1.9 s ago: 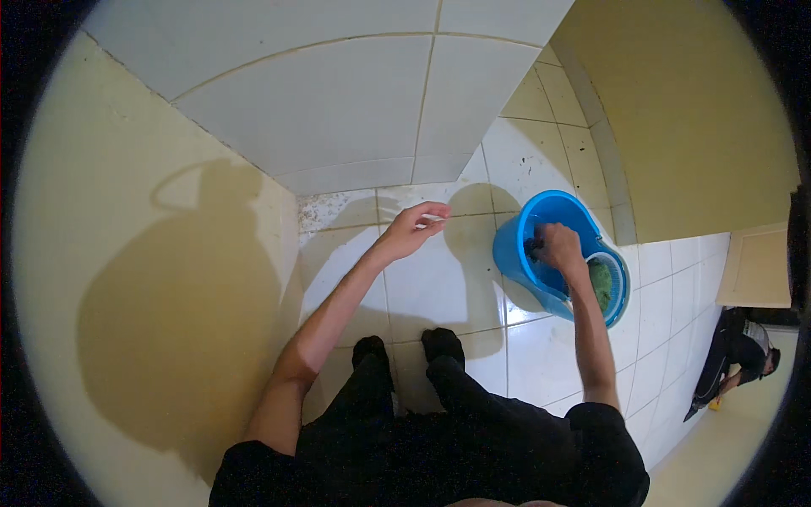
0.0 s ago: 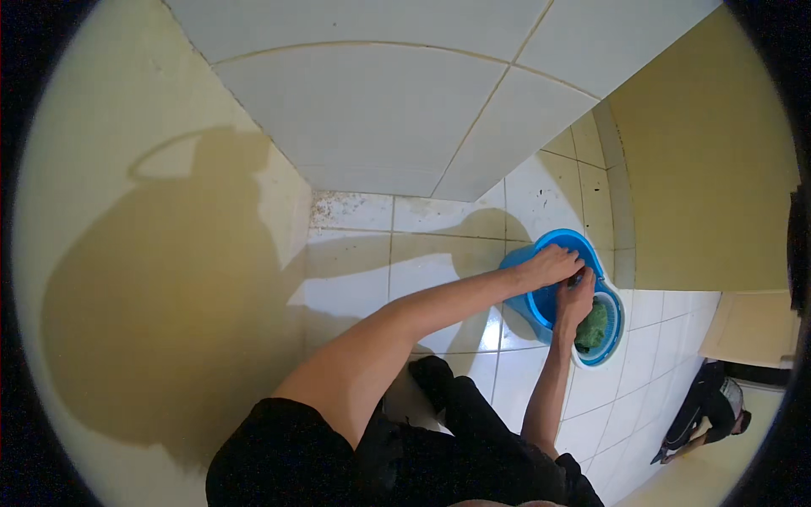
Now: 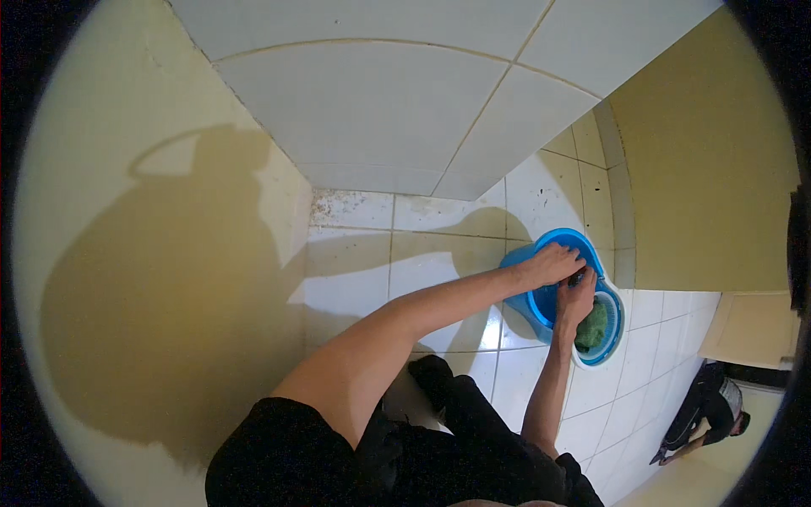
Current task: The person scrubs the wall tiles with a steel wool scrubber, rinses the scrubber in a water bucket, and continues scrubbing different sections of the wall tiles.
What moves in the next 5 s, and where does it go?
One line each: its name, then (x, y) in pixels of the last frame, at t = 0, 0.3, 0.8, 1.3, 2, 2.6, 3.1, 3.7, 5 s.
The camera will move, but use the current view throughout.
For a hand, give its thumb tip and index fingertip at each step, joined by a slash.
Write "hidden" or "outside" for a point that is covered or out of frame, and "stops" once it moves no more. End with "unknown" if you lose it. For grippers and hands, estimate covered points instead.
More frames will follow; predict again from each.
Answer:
steel wool scrubber: (577, 278) (577, 279) (573, 279) hidden hidden hidden hidden (575, 277) (552, 234)
left hand: (571, 271)/(574, 264) (574, 273)/(576, 268) (574, 274)/(575, 266) (573, 275)/(576, 266) (567, 275)/(569, 269) (569, 268)/(569, 266) (567, 267)/(565, 265) (570, 267)/(570, 262) (529, 255)/(537, 219)
right hand: (570, 272)/(582, 270) (572, 273)/(584, 270) (564, 277)/(583, 266) (563, 277)/(577, 265) (562, 276)/(572, 269) (566, 274)/(574, 268) (564, 273)/(571, 267) (562, 275)/(570, 270) (555, 247)/(571, 233)

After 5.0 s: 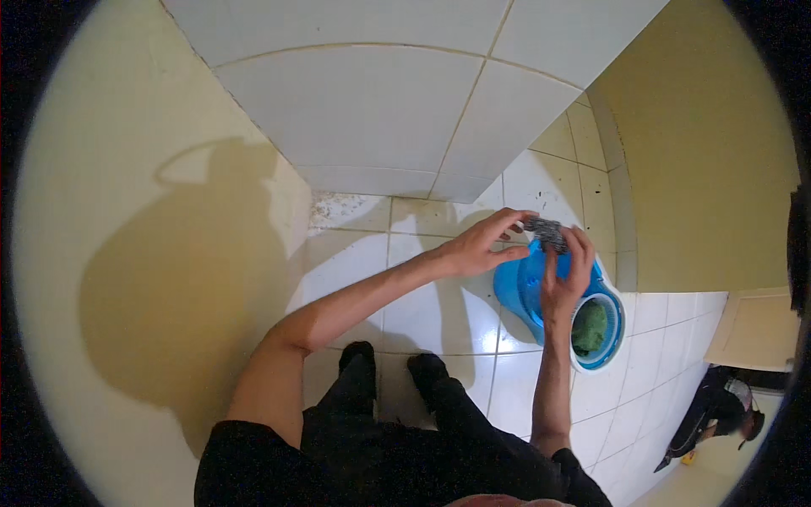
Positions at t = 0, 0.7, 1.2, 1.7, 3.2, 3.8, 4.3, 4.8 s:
steel wool scrubber: (546, 233) (508, 183) (499, 119) (503, 108) (506, 114) (507, 113) (513, 107) (513, 105)
left hand: (523, 254)/(532, 218) (509, 209)/(509, 153) (495, 133)/(517, 118) (502, 120)/(520, 105) (506, 91)/(489, 97) (508, 85)/(489, 92) (509, 78)/(489, 84) (512, 84)/(489, 91)
right hand: (550, 246)/(565, 231) (526, 204)/(532, 192) (516, 227)/(520, 211) stops

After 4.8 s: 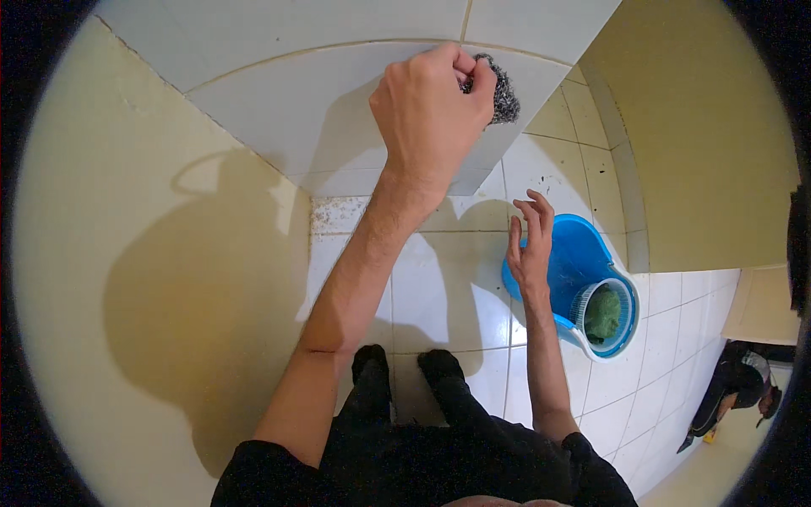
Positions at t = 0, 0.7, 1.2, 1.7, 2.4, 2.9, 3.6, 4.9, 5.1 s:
steel wool scrubber: (489, 91) (481, 99) (494, 88) (492, 94) (494, 88) (492, 93) (492, 86) (493, 78) (486, 113)
left hand: (485, 69)/(463, 80) (481, 75)/(460, 85) (489, 70)/(469, 77) (489, 71)/(468, 79) (485, 66)/(466, 77) (490, 72)/(470, 80) (487, 66)/(465, 75) (493, 66)/(470, 69) (488, 88)/(468, 93)

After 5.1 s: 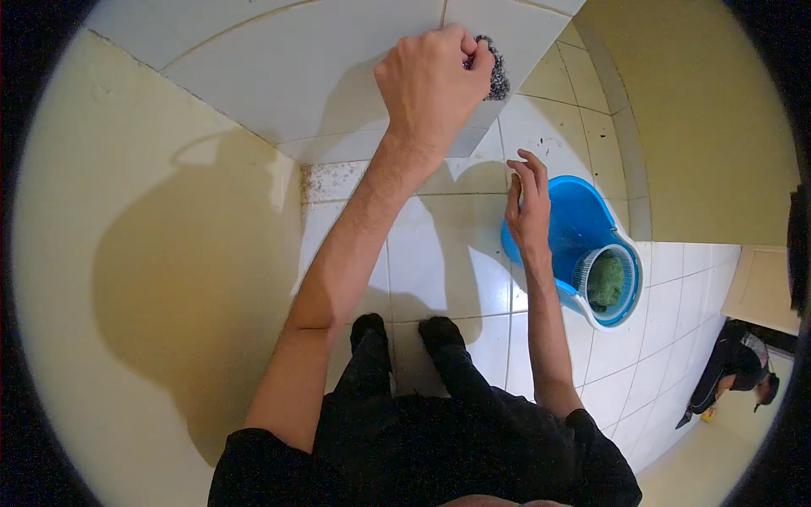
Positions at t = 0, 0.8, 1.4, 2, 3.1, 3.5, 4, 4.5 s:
steel wool scrubber: (487, 68) (475, 74) (502, 48) (484, 64) (472, 50) (485, 67) (486, 61) (510, 44)
left hand: (489, 43)/(467, 48) (474, 50)/(460, 57) (489, 19)/(469, 29) (483, 37)/(469, 46) (470, 18)/(451, 28) (489, 40)/(469, 45) (490, 36)/(469, 40) (506, 19)/(484, 24)

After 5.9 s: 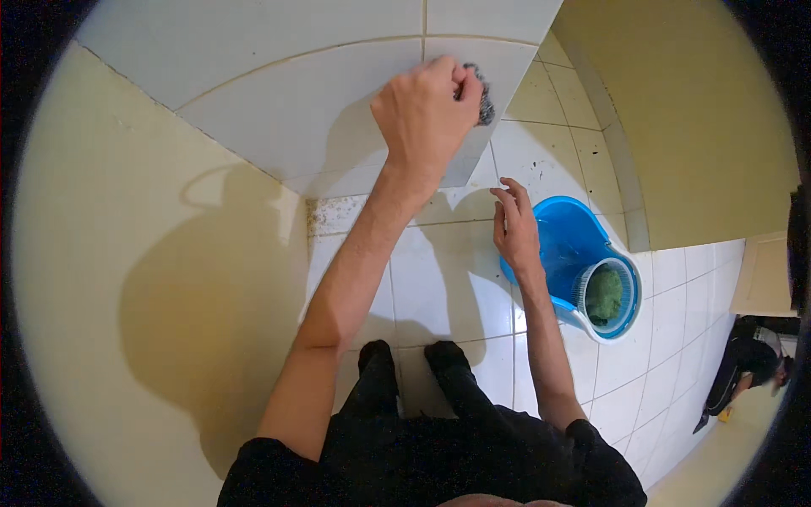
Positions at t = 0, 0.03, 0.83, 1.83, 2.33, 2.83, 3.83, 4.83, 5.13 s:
steel wool scrubber: (475, 95) (478, 87) (503, 70) (502, 94) (527, 72) (518, 90) (511, 90) (517, 85) (518, 92)
left hand: (467, 68)/(456, 80) (471, 64)/(460, 77) (495, 49)/(477, 56) (495, 68)/(485, 77) (517, 55)/(501, 61) (519, 67)/(503, 72) (509, 68)/(499, 75) (517, 62)/(499, 68) (521, 67)/(504, 73)

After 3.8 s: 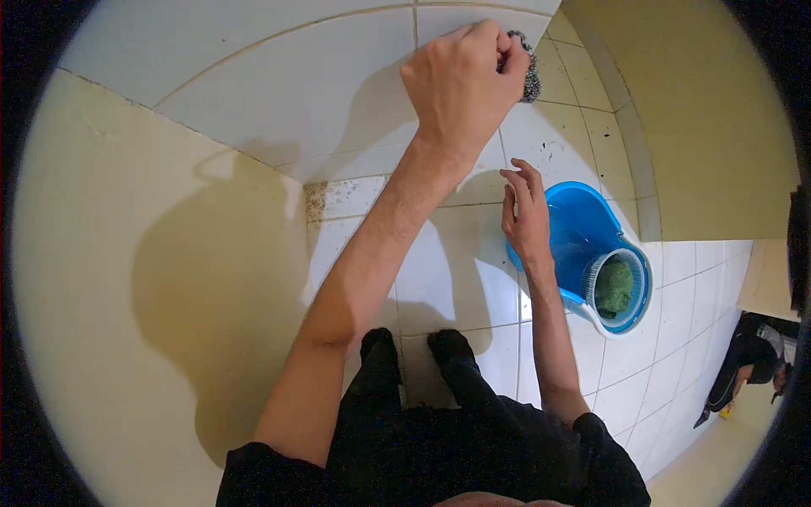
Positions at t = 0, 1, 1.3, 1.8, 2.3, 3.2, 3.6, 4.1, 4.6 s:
steel wool scrubber: (518, 67) (526, 61) (527, 69) (544, 49) (506, 78) (495, 62) (498, 61) (465, 82) (484, 55)
left hand: (516, 42)/(505, 50) (525, 36)/(504, 43) (529, 42)/(511, 49) (539, 33)/(518, 39) (505, 50)/(486, 59) (499, 42)/(477, 50) (491, 40)/(474, 50) (472, 55)/(452, 66) (475, 34)/(458, 49)

